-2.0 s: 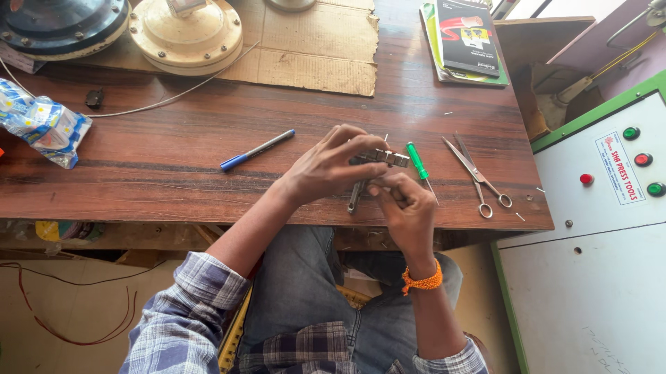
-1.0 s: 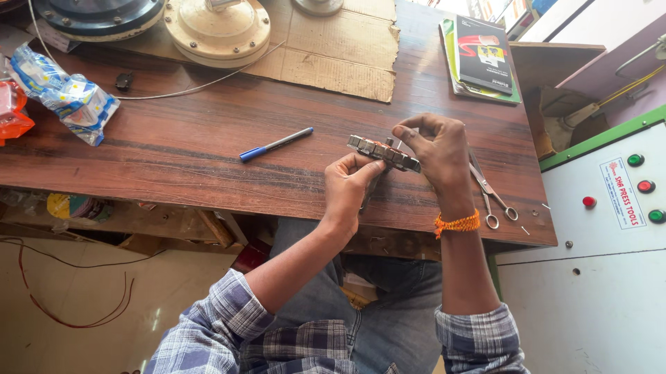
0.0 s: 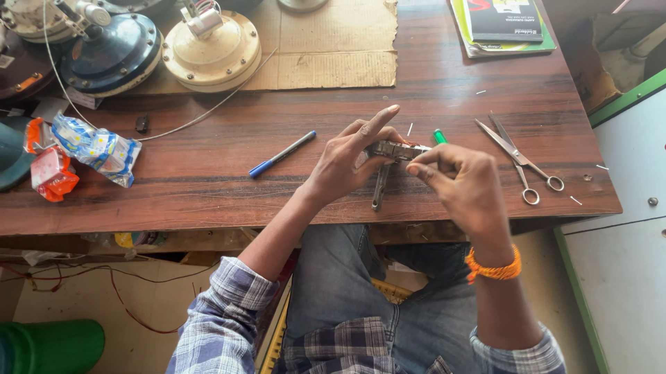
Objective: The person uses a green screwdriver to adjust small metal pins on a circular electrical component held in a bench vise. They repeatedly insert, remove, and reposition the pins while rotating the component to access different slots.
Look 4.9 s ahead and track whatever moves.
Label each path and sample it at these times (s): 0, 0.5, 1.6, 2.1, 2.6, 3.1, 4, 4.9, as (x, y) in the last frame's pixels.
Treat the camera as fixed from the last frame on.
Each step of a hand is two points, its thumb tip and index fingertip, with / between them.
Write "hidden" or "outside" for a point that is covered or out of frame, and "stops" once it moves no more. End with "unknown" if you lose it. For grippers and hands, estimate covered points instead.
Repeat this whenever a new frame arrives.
copper-wound stator with shaft: (395, 152) (394, 151) (379, 148) (391, 152) (390, 152) (389, 152) (386, 154) (391, 151)
left hand: (392, 162)/(392, 102) (393, 163)/(396, 108) (381, 163)/(377, 171) (393, 167)/(399, 115) (389, 167)/(395, 110) (388, 177)/(385, 173) (380, 165)/(377, 171) (390, 163)/(409, 137)
right hand: (414, 168)/(415, 164) (415, 165)/(414, 160) (395, 131)/(397, 128) (425, 135)/(427, 133) (407, 171)/(407, 165) (404, 196)/(405, 189) (415, 128)/(420, 123) (399, 178)/(400, 170)

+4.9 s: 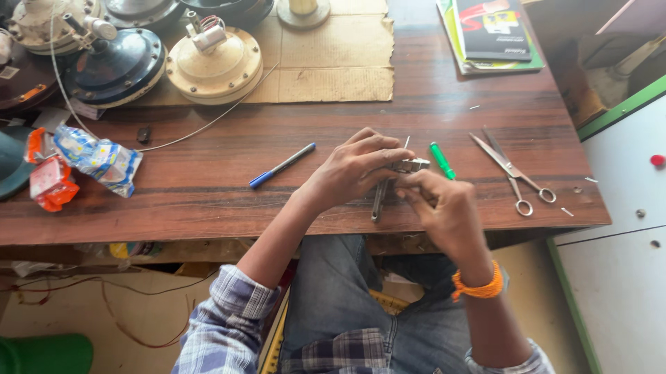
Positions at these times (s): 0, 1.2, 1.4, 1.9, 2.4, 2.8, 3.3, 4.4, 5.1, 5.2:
copper-wound stator with shaft: (393, 164) (395, 165) (394, 166) (392, 164) (400, 160) (404, 157) (402, 151) (387, 168) (378, 164) (378, 164)
left hand: (393, 175)/(411, 151) (385, 178)/(410, 169) (394, 182)/(400, 148) (397, 175)/(393, 150) (405, 172)/(402, 150) (409, 175)/(403, 133) (403, 164)/(402, 140) (363, 192)/(389, 184) (376, 207)/(391, 188) (382, 220)/(385, 198)
right hand: (401, 190)/(402, 182) (408, 203)/(407, 195) (415, 208)/(412, 201) (406, 207)/(407, 200) (407, 208)/(410, 199) (409, 207)/(411, 198) (406, 203)/(407, 194) (397, 214)/(394, 201) (394, 219)/(397, 212) (385, 225)/(391, 218)

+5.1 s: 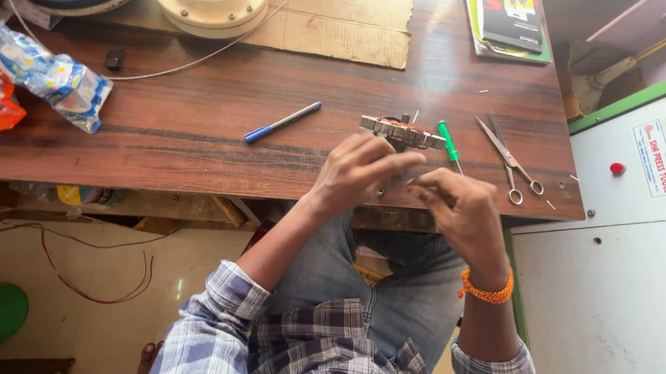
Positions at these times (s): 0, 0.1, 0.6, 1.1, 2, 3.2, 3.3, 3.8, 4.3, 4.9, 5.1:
left hand: (395, 176)/(418, 157) (402, 189)/(412, 167) (403, 161)/(401, 157) (398, 150)/(402, 150) (405, 151)/(433, 89) (404, 147)/(432, 121) (403, 147)/(432, 121) (380, 130)/(379, 123) (394, 153)/(389, 147) (392, 142)/(397, 130) (390, 142)/(392, 132)
right hand: (417, 189)/(420, 182) (404, 195)/(410, 189) (434, 169)/(432, 163) (421, 109)/(424, 107) (446, 140)/(448, 139) (442, 156)/(445, 155) (435, 158)/(436, 153) (426, 160)/(423, 152) (429, 164)/(428, 158) stops

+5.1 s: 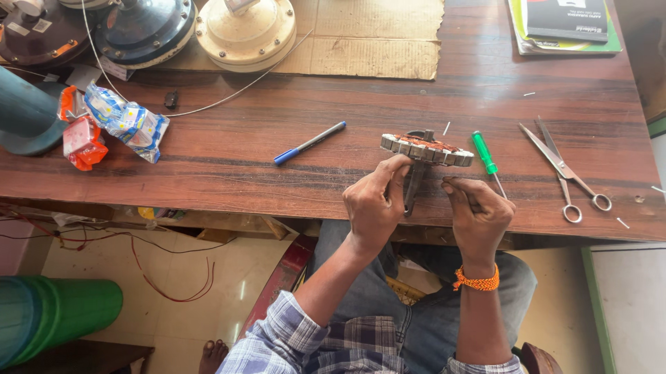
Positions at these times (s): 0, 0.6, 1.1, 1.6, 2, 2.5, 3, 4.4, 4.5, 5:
copper-wound stator with shaft: (427, 150) (426, 155) (424, 146) (420, 133) (421, 140) (423, 142) stops
green screwdriver: (488, 163) (488, 163) (488, 163) (537, 133) (542, 132) (486, 105) (486, 120) (474, 125) (459, 149) (473, 139)
left hand: (404, 166)/(405, 157) (425, 157)/(423, 130) (409, 170)/(416, 124) (403, 155)/(407, 109) (418, 166)/(423, 115) (430, 155)/(430, 113) (435, 160)/(433, 127) (430, 165)/(414, 88) (430, 164)/(414, 88) (426, 162)/(428, 114)
right hand: (452, 184)/(450, 178) (447, 183)/(445, 180) (510, 152)/(514, 129) (539, 145)/(569, 122) (533, 147)/(540, 131) (502, 133)/(517, 123) (487, 141)/(505, 133) (467, 141)/(483, 130) (450, 158)/(472, 146) (461, 147)/(472, 137)

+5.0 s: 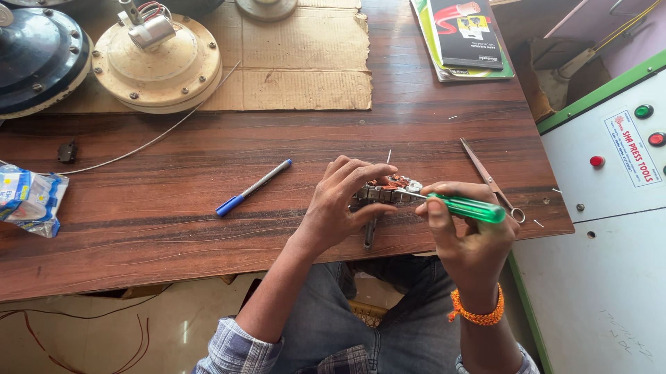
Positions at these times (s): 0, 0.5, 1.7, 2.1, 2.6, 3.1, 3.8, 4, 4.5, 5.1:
copper-wound stator with shaft: (387, 191) (384, 193) (373, 197) (380, 198) (388, 198) (388, 198) (399, 203) (401, 204) (399, 203) (397, 199)
green screwdriver: (454, 206) (441, 188) (392, 201) (430, 199) (469, 190) (493, 197) (455, 212) (455, 212) (434, 202) (520, 254)
left hand: (396, 212)/(392, 167) (394, 212)/(389, 184) (393, 212)/(384, 185) (395, 214)/(393, 180) (392, 215)/(393, 192) (397, 223)/(399, 189) (395, 235)/(405, 201) (394, 223)/(405, 199) (397, 228)/(405, 197) (397, 219)/(404, 192)
right hand: (431, 200)/(439, 189) (415, 191)/(428, 174) (388, 194)/(398, 179) (418, 184)/(424, 175) (448, 175)/(447, 161) (484, 177)/(477, 173) (457, 183)/(456, 184) (456, 191)/(455, 190) (414, 184)/(413, 162) (502, 238)/(503, 199)

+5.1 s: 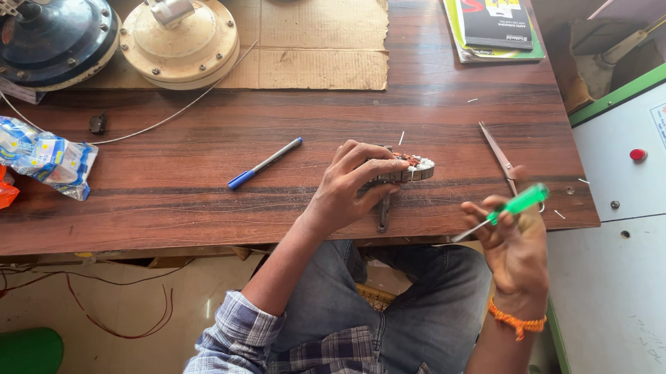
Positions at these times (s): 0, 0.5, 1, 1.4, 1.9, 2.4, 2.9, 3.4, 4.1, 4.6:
green screwdriver: (503, 212) (447, 208) (376, 217) (341, 248) (372, 218) (414, 234) (380, 235) (368, 262) (393, 272) (411, 276)
right hand: (509, 217)/(514, 179) (474, 219)/(488, 200) (433, 203)/(462, 189) (378, 240)/(402, 218) (441, 213)/(448, 201) (454, 218)/(462, 200) (421, 221)/(430, 208) (402, 229)/(410, 216) (402, 230)/(412, 219) (413, 234)/(422, 223)

